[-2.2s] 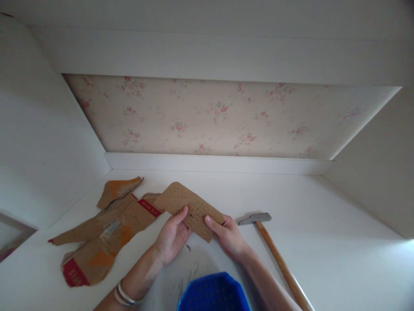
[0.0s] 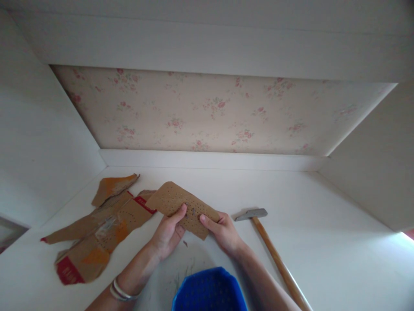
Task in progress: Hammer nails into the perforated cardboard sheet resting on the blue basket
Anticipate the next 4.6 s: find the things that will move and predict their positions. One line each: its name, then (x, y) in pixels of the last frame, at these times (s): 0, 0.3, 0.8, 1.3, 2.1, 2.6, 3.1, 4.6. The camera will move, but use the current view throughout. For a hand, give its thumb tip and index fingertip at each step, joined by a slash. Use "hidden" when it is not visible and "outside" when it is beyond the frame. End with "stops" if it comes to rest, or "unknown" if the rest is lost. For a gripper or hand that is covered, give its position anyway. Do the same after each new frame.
perforated cardboard sheet: (183, 208) (183, 208) (183, 208) (184, 208) (176, 203) (183, 206) (191, 210) (194, 213)
left hand: (187, 205)/(190, 201) (187, 206)/(189, 202) (189, 206)/(192, 199) (189, 207)/(191, 202) (182, 202)/(183, 195) (189, 205)/(195, 202) (199, 215)/(202, 212) (200, 219)/(201, 225)
right hand: (201, 218)/(194, 216) (201, 218)/(194, 216) (202, 218)/(194, 217) (201, 219)/(194, 215) (212, 206)/(213, 215) (208, 209)/(203, 223) (204, 212)/(205, 233) (203, 215)/(205, 222)

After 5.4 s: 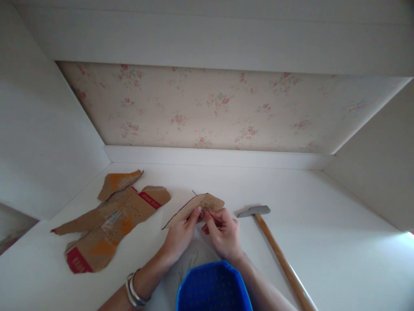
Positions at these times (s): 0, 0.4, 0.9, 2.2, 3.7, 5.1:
perforated cardboard sheet: (194, 207) (179, 197) (177, 195) (174, 193) (196, 226) (156, 197)
thin steel nail: (195, 194) (208, 206) (204, 211) (209, 210) hidden hidden
thin steel nail: hidden hidden (180, 190) (178, 188) (220, 203) (210, 203)
left hand: (199, 212)/(201, 218) (186, 198)/(191, 206) (184, 195)/(183, 195) (178, 193)/(178, 192) (204, 222)/(209, 209) (164, 195)/(162, 189)
right hand: (205, 215)/(208, 218) (210, 213)/(210, 217) (208, 215)/(204, 219) (215, 205)/(213, 213) (209, 217)/(205, 217) (213, 205)/(213, 213)

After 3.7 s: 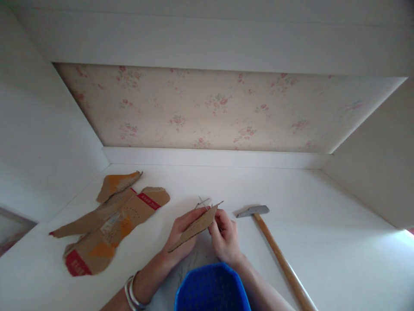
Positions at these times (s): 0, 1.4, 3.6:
perforated cardboard sheet: (195, 227) (156, 199) (224, 306)
thin steel nail: (219, 204) (210, 204) hidden
left hand: (204, 222)/(209, 210) (163, 196)/(161, 191) outside/(174, 298)
right hand: (209, 218)/(205, 218) (212, 206)/(212, 213) (270, 293)/(254, 289)

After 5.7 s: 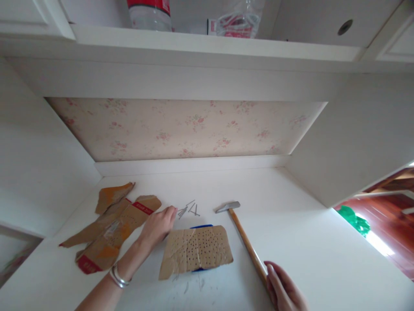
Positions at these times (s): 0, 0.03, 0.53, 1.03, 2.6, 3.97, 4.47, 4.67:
wooden-handled hammer: (245, 239) (245, 239) (244, 234) (257, 247) (249, 255) hidden hidden hidden
thin steel nail: (179, 211) (179, 211) (182, 245) hidden hidden hidden hidden hidden
left hand: (175, 212)/(173, 216) (173, 212)/(171, 216) (176, 246)/(171, 261) (197, 240)/(198, 241) (206, 245)/(208, 244) (207, 248)/(212, 252) stops
right hand: (270, 267)/(265, 264) (270, 267)/(265, 264) (249, 250)/(247, 245) (256, 270)/(253, 260) (251, 290)/(246, 270) unknown

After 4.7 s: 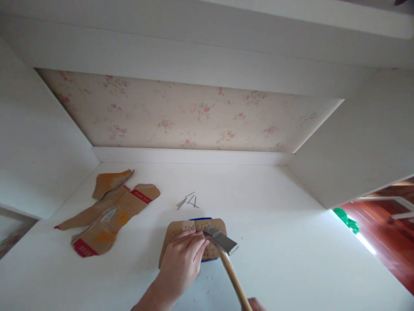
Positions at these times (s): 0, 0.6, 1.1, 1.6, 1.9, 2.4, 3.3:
perforated cardboard sheet: (195, 240) (196, 240) (205, 238) stops
wooden-handled hammer: hidden (240, 240) (253, 240) (253, 244) stops
left hand: (206, 242)/(209, 244) (206, 242)/(211, 240) (215, 242)/(222, 240) (219, 241)/(223, 242) (217, 235)/(223, 237) (217, 235)/(219, 240) (217, 237)/(219, 240)

